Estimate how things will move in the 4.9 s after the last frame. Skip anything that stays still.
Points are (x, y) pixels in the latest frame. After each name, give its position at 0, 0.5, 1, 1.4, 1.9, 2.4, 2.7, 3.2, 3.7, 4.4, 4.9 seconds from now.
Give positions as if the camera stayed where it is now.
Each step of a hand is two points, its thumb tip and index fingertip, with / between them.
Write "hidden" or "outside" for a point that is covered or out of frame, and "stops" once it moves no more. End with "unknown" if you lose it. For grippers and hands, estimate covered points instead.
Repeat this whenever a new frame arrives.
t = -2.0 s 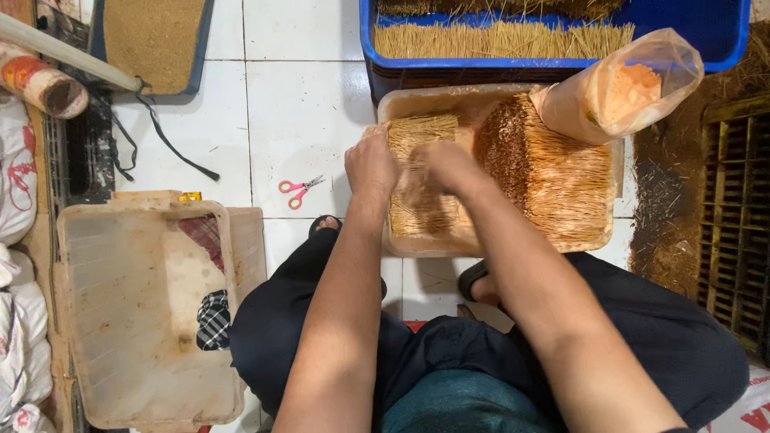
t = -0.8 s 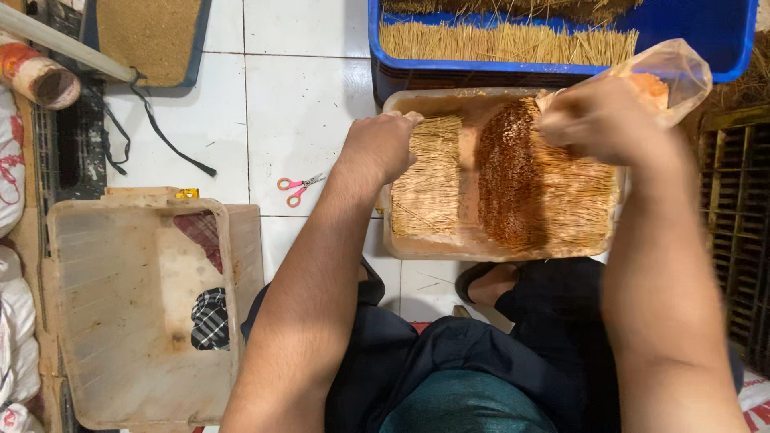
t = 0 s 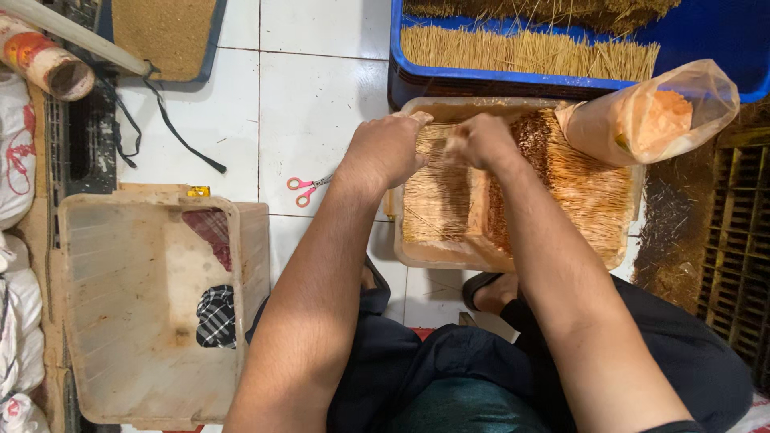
left hand: (422, 161)/(425, 118) (422, 162)/(424, 119) (421, 158)/(420, 113) (432, 158)/(431, 112) (441, 164)/(439, 116) (438, 164)/(434, 113) (436, 164)/(433, 118) (437, 163)/(436, 117) (434, 161)/(429, 116) (428, 161)/(424, 115) (426, 160)/(420, 116)
right hand: (466, 139)/(462, 134) (474, 141)/(471, 137) (482, 118)/(478, 124) (481, 144)/(470, 153) (465, 188)/(460, 209) (466, 195)/(467, 208) (466, 184)/(469, 205) (474, 157)/(461, 180) (484, 157)/(472, 163) (440, 191)/(446, 184) (439, 170)/(447, 156)

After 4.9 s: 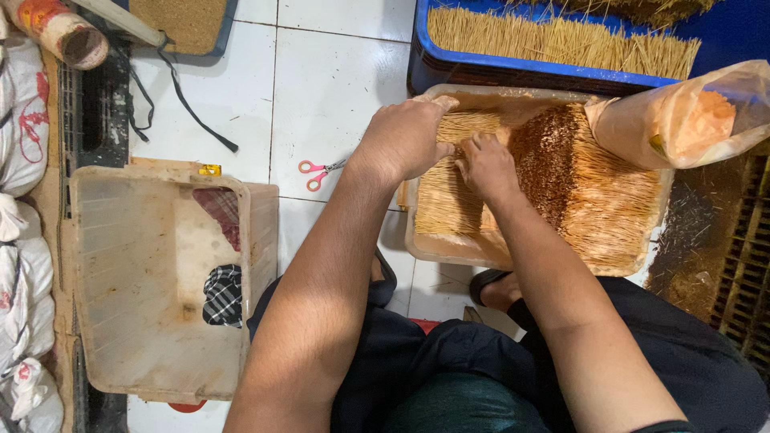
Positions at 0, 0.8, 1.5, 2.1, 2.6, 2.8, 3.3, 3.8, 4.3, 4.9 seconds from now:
left hand: (447, 150)/(444, 102) (444, 149)/(445, 100) (443, 149)/(443, 101) (441, 149)/(448, 93) (457, 166)/(467, 112) (458, 166)/(469, 115) (460, 165)/(467, 115) (461, 163)/(468, 113) (456, 159)/(461, 111) (452, 165)/(459, 115)
right hand: (456, 161)/(465, 146) (509, 134)/(496, 146) (512, 139)/(491, 153) (492, 171)/(476, 193) (608, 121)/(618, 103) (647, 122)/(659, 105) (676, 115)/(687, 98) (495, 167)/(495, 161) (504, 168)/(505, 163) (447, 167)/(445, 165)

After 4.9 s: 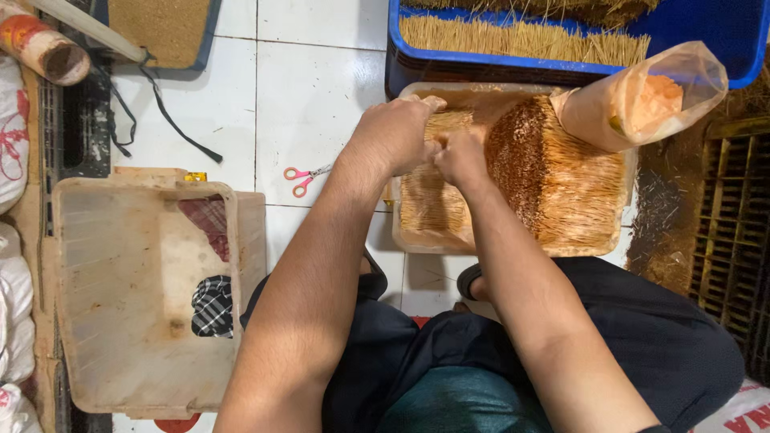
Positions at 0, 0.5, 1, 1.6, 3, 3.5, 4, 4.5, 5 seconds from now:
left hand: (430, 154)/(434, 106) (431, 148)/(435, 99) (432, 152)/(431, 108) (434, 149)/(434, 102) (433, 152)/(434, 109) (424, 157)/(426, 118) (421, 157)/(419, 120) (418, 153)/(418, 119) (420, 155)/(411, 124)
right hand: (428, 162)/(425, 160) (449, 143)/(452, 140) (438, 136)/(441, 134) (458, 180)/(464, 177) (474, 133)/(464, 116) (440, 170)/(436, 128) (429, 182)/(433, 134) (432, 181)/(428, 129) (435, 182)/(428, 160)

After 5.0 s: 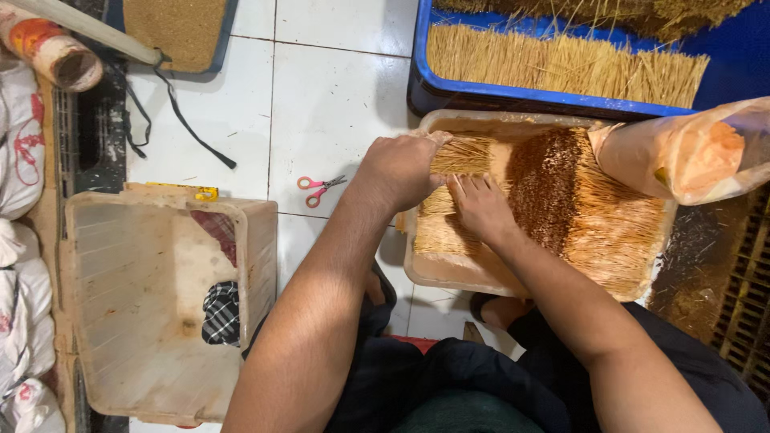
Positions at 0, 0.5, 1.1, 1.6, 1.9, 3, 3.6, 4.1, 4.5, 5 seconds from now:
bunch of thin pale sticks: (448, 201) (453, 202) (453, 181) (463, 188) (475, 149) (469, 153) (468, 165) (467, 174) (470, 174) (473, 186)
left hand: (440, 181)/(434, 145) (439, 181)/(438, 136) (450, 232)/(441, 242) (440, 238)/(440, 241) (446, 202)/(440, 209) (447, 225)/(434, 191) (442, 229)/(434, 226) (438, 223)/(432, 225) (440, 218)/(439, 205) (433, 226)/(426, 232)
right hand: (456, 196)/(450, 172) (458, 205)/(462, 175) (445, 206)/(446, 160) (453, 204)/(447, 177) (465, 182)/(446, 143) (465, 166)/(440, 138) (451, 173)/(439, 127) (492, 141)/(488, 136) (501, 154)/(496, 170) (465, 219)/(448, 185)

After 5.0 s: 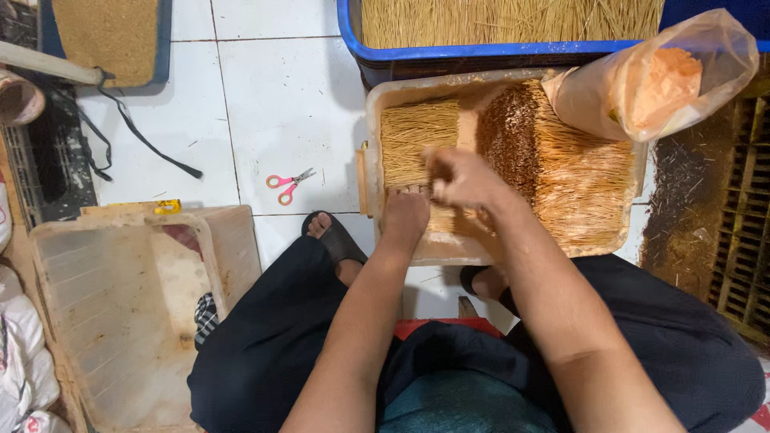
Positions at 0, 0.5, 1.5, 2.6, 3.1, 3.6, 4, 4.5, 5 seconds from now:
bunch of thin pale sticks: (419, 152) (419, 152) (423, 186) (420, 164) (456, 179) stops
left hand: (419, 207)/(415, 213) (414, 167)/(423, 148) (403, 190)/(415, 163) (423, 216)/(423, 217) (393, 171)/(405, 150) (103, 316)/outside outside (131, 359)/outside (466, 194)/(460, 108)
right hand: (441, 194)/(422, 163) (432, 226)/(431, 209) (433, 232)/(427, 202) (438, 194)/(418, 159) (442, 203)/(427, 184) (233, 187)/(218, 122) (75, 389)/outside (128, 311)/(68, 269) (473, 101)/(500, 38)

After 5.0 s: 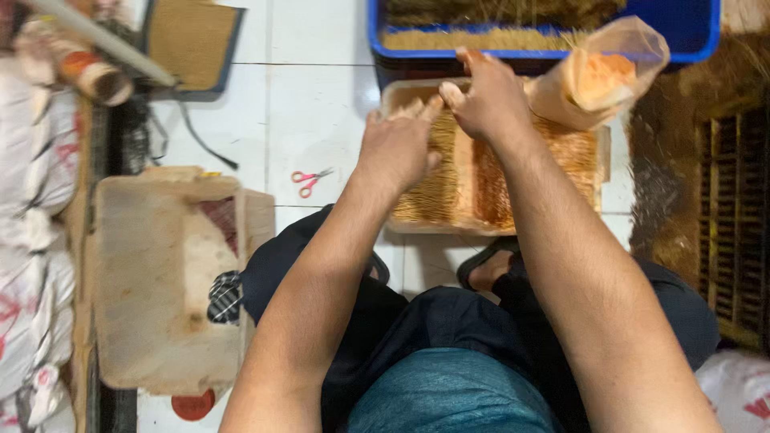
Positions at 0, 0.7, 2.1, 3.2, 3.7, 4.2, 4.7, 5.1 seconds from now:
left hand: (438, 158)/(434, 90) (441, 133)/(438, 71) (429, 128)/(418, 68) (419, 120)/(405, 64) stops
right hand: (444, 91)/(463, 51) (471, 160)/(456, 177) (430, 174)/(436, 183) (443, 152)/(438, 149) (430, 140)/(434, 113) (434, 165)/(425, 117) (431, 161)/(426, 133) (438, 177)/(428, 143)

